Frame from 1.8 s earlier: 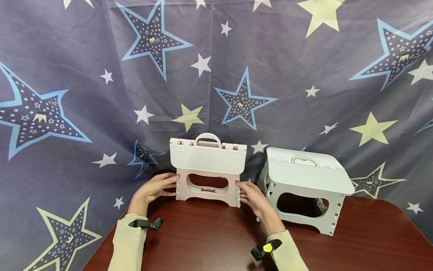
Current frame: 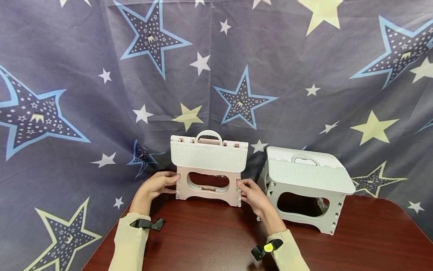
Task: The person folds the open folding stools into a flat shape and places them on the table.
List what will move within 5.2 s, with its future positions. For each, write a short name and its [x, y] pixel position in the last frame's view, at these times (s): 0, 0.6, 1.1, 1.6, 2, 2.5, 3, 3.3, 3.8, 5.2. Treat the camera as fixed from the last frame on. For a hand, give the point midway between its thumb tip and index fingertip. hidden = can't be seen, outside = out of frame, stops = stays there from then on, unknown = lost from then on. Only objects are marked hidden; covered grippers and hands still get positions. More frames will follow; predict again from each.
pink and white folding stool: [208, 170] [209, 168] [210, 169] [210, 170] [210, 172] [210, 175] [209, 176] [209, 178] [208, 179] [208, 186]
left hand: [176, 175] [174, 174] [175, 176] [176, 176] [176, 178] [176, 180] [176, 180] [175, 180] [175, 180] [175, 189]
right hand: [232, 183] [232, 182] [233, 182] [234, 184] [233, 185] [233, 188] [232, 191] [231, 192] [230, 195] [230, 204]

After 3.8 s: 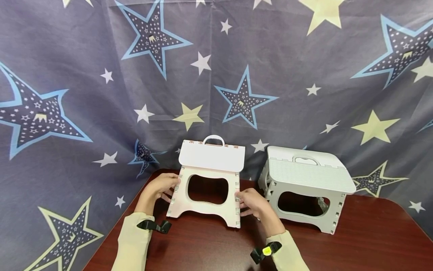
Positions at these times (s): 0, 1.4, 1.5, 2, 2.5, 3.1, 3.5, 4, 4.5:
pink and white folding stool: [209, 178] [209, 186] [209, 186] [209, 189] [208, 191] [208, 194] [208, 195] stops
left hand: [176, 179] [176, 188] [176, 189] [176, 191] [176, 194] [173, 196] stops
right hand: [230, 194] [231, 203] [231, 204] [231, 205] [230, 207] stops

